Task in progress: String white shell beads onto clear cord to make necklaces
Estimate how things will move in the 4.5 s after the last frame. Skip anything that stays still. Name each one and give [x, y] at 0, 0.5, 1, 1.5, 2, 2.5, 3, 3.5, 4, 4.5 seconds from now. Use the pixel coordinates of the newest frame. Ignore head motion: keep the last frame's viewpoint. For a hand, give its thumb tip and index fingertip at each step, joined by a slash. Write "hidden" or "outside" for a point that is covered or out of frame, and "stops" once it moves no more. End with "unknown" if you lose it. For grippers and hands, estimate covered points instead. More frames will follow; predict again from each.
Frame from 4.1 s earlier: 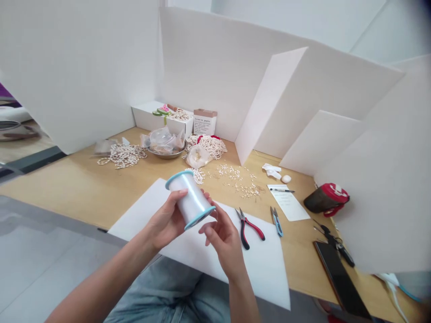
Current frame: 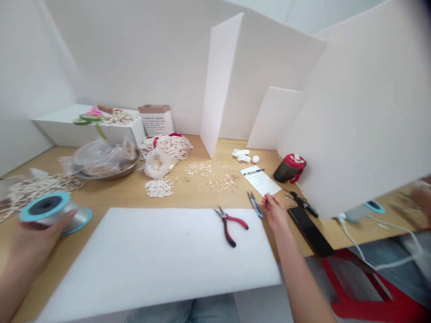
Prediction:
length of clear cord: [168, 206] [182, 214] [204, 227] [184, 266] [163, 273] [182, 237] [173, 255] [239, 202] [242, 183] [220, 182]
right hand: [266, 193]/[267, 196] [272, 194]/[270, 197] [228, 224]/[226, 227] [188, 268]/[183, 273] [173, 268]/[173, 274] [184, 260]/[183, 262] [174, 257]/[174, 254] [253, 202]/[252, 201] [244, 183]/[244, 184] [221, 181]/[222, 183]

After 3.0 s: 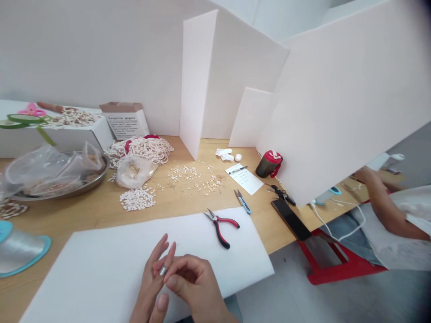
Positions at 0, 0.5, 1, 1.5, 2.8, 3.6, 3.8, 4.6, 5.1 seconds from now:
length of clear cord: [166, 278] [231, 204] [232, 184] [209, 184] [195, 194] stops
left hand: [168, 285]/[176, 247] [109, 227]/[114, 213] [148, 193]/[148, 195] [164, 188]/[165, 191] [173, 184]/[173, 187] [189, 184]/[189, 188] [194, 189]/[195, 193] stops
right hand: [168, 282]/[167, 277] [245, 203]/[244, 202] [234, 185]/[234, 185] [209, 183]/[210, 185] [196, 192]/[196, 196] [198, 192]/[198, 194] stops

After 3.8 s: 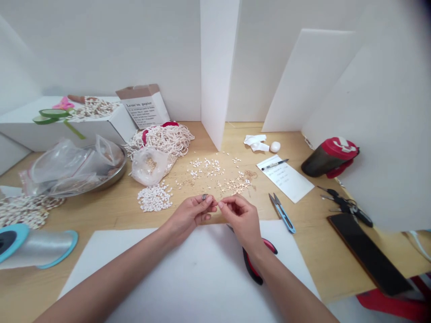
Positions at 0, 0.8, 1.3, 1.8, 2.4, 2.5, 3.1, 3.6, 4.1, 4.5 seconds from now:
small white shell bead: hidden hidden hidden hidden hidden hidden hidden hidden [204, 193] [212, 202]
left hand: [213, 199]/[214, 203] [213, 202]/[216, 206] [213, 202]/[215, 206] [215, 202]/[215, 203] [216, 203]/[214, 203] [217, 205]/[216, 203] [161, 184]/[161, 184] [170, 191]/[169, 194] [202, 192]/[204, 189] [212, 204]/[212, 201]

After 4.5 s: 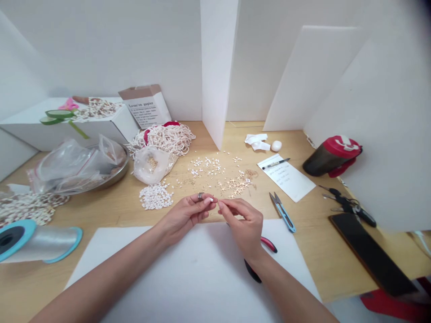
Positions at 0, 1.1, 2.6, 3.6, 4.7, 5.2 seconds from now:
length of clear cord: [217, 201] [218, 203] [213, 200] [217, 187] [256, 181] [246, 184]
left hand: [212, 202]/[211, 199] [215, 205]/[214, 200] [208, 201]/[212, 190] [175, 206]/[182, 202] [175, 184]/[176, 185] [177, 181]/[178, 183]
right hand: [223, 206]/[218, 203] [222, 207]/[219, 206] [216, 206]/[212, 201] [258, 181]/[259, 181] [258, 181]/[259, 182] [247, 185]/[248, 185]

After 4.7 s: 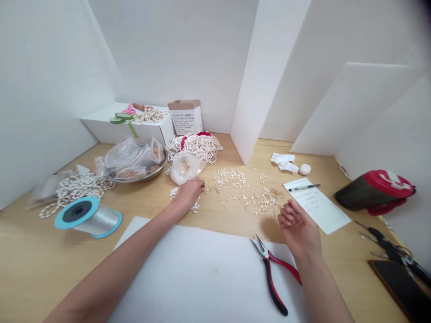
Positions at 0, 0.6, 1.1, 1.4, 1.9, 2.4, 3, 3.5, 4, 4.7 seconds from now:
length of clear cord: [288, 202] [277, 203] [251, 213] [252, 215] [250, 217] [250, 218] [249, 218] [250, 218] [248, 217] [246, 220]
left hand: [203, 189]/[204, 191] [207, 187]/[207, 189] [239, 208]/[237, 206] [242, 211]/[243, 202] [246, 215]/[244, 203] [247, 217]/[243, 203] [247, 219]/[242, 204] [247, 218]/[241, 204] [245, 219]/[243, 205] [242, 222]/[242, 200]
right hand: [291, 203]/[291, 204] [279, 204]/[280, 204] [255, 217]/[252, 216] [255, 219]/[253, 219] [256, 222]/[253, 222] [256, 221]/[253, 223] [255, 222]/[252, 223] [255, 221]/[252, 223] [251, 217]/[246, 220] [261, 215]/[250, 223]

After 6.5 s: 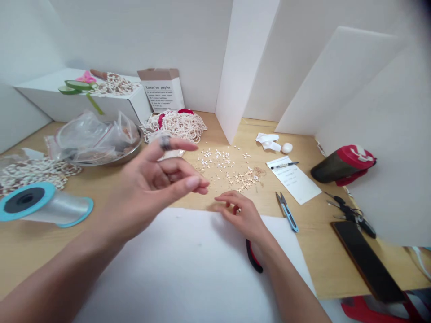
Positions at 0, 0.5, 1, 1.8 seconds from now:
length of clear cord: [211, 190] [224, 192] [224, 196] [243, 184]
left hand: [200, 178]/[193, 148] [221, 188]/[221, 172] [224, 190]/[224, 174] [197, 193]/[195, 198]
right hand: [223, 208]/[215, 202] [234, 197]/[230, 190] [231, 201]/[227, 198] [292, 175]/[292, 176]

